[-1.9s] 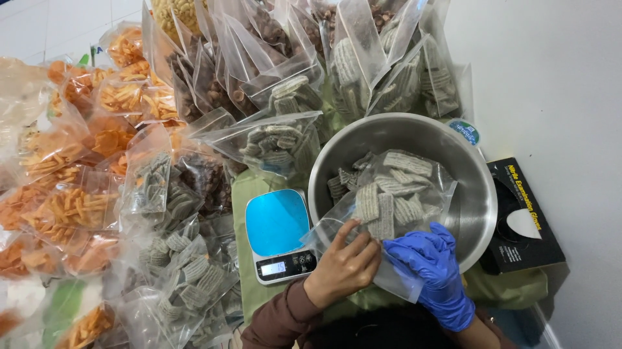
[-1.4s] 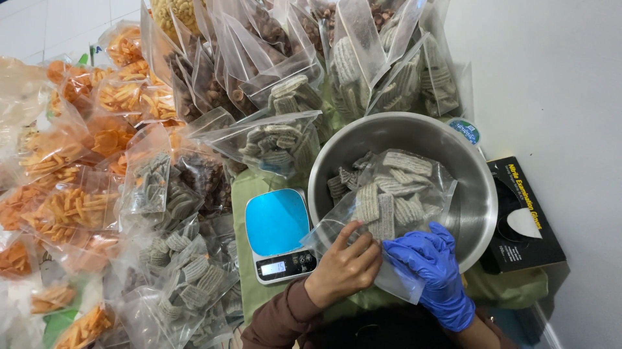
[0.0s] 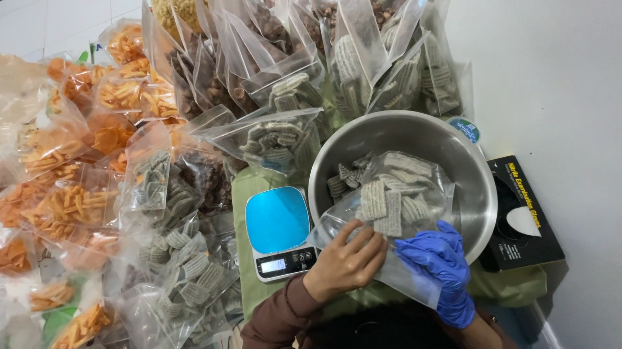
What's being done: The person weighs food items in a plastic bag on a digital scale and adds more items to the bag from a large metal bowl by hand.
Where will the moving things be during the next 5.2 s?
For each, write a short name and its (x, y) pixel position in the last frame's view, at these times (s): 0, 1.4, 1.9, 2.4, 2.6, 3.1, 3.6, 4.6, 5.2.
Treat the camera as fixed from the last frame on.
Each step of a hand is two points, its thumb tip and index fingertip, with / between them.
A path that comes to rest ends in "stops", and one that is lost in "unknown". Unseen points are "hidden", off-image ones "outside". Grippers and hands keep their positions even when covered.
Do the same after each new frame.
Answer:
left hand: (385, 244)/(382, 244) (376, 242)/(376, 244) (375, 242)/(373, 247) (369, 233)/(365, 239) (370, 232)/(365, 242) (364, 232)/(363, 235) (359, 227)/(356, 232) (358, 225)/(357, 233) (352, 222)/(353, 227)
right hand: (399, 241)/(400, 243) (401, 240)/(388, 237) (411, 243)/(407, 248) (403, 245)/(403, 251) (402, 239)/(393, 238) (410, 250)/(417, 245) (402, 255)/(421, 241) stops

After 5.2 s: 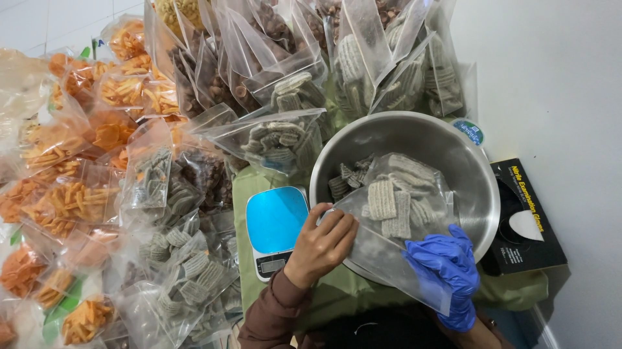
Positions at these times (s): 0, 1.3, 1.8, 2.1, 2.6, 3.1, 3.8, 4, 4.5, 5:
left hand: (353, 220)/(354, 225) (353, 218)/(353, 225) (356, 223)/(356, 226) (358, 224)/(356, 229) (354, 221)/(350, 230) (356, 222)/(354, 228) (340, 209)/(340, 212) (335, 206)/(337, 211) (338, 209)/(339, 213) (343, 213)/(345, 213)
right hand: (406, 251)/(425, 242) (406, 251)/(419, 251) (406, 251)/(420, 248) (416, 246)/(432, 231) (403, 256)/(413, 257) (403, 257)/(417, 256) (411, 254)/(425, 257) stops

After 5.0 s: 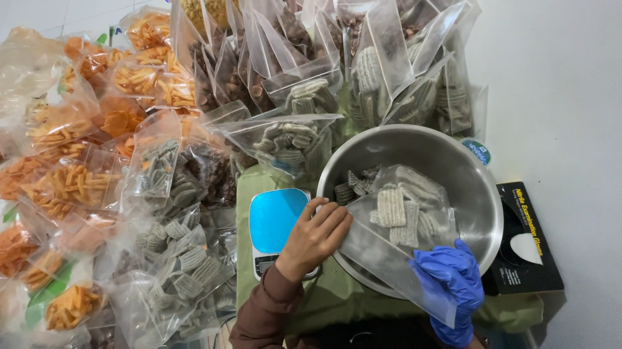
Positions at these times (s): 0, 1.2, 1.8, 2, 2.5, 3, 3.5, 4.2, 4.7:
left hand: (348, 218)/(350, 218) (355, 223)/(355, 226) (358, 224)/(356, 229) (358, 224)/(355, 228) (359, 227)/(357, 235) (378, 241)/(373, 244) (384, 246)/(380, 251) (389, 252)/(385, 256) (386, 247)/(381, 251)
right hand: (410, 264)/(424, 265) (409, 264)/(421, 266) (418, 262)/(430, 252) (420, 261)/(429, 251) (419, 259)/(428, 248) (412, 247)/(405, 248) (409, 241)/(397, 240) (404, 255)/(400, 255) (403, 261)/(400, 261)

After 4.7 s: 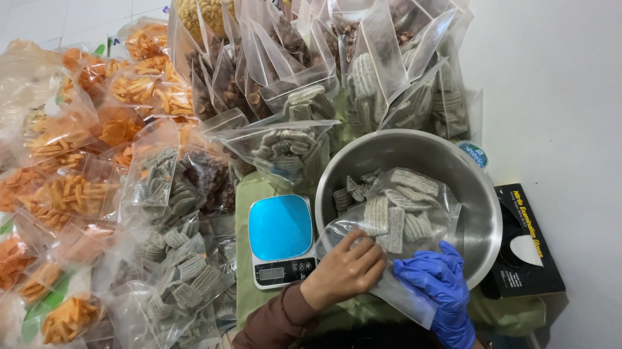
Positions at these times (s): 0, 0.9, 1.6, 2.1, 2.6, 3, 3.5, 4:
clear zip bag of grey ridged crackers: (392, 233) (392, 234) (396, 233) (395, 233) (403, 240) (408, 237) (421, 235) (422, 238)
left hand: (386, 255)/(381, 259) (365, 243)/(362, 251) (329, 220)/(331, 229) (383, 264)/(381, 263) (351, 233)/(353, 232) (343, 230)/(353, 225) (361, 227)/(365, 230) (365, 221)/(365, 219)
right hand: (403, 268)/(400, 268) (399, 271)/(406, 268) (453, 251)/(443, 265) (409, 265)/(411, 264) (463, 257)/(438, 268) (472, 256)/(475, 265) (427, 276)/(443, 275) (438, 277)/(451, 275)

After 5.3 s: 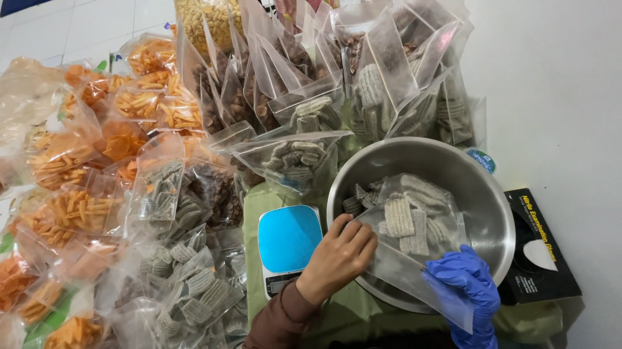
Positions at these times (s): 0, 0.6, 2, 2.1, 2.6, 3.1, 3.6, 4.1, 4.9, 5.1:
left hand: (369, 233)/(368, 240) (376, 233)/(372, 239) (381, 239)/(375, 251) (379, 236)/(374, 246) (387, 240)/(382, 246) (389, 239)/(385, 243) (392, 240)/(388, 244) (388, 237)/(387, 240) (358, 214)/(363, 217) (354, 212)/(359, 217)

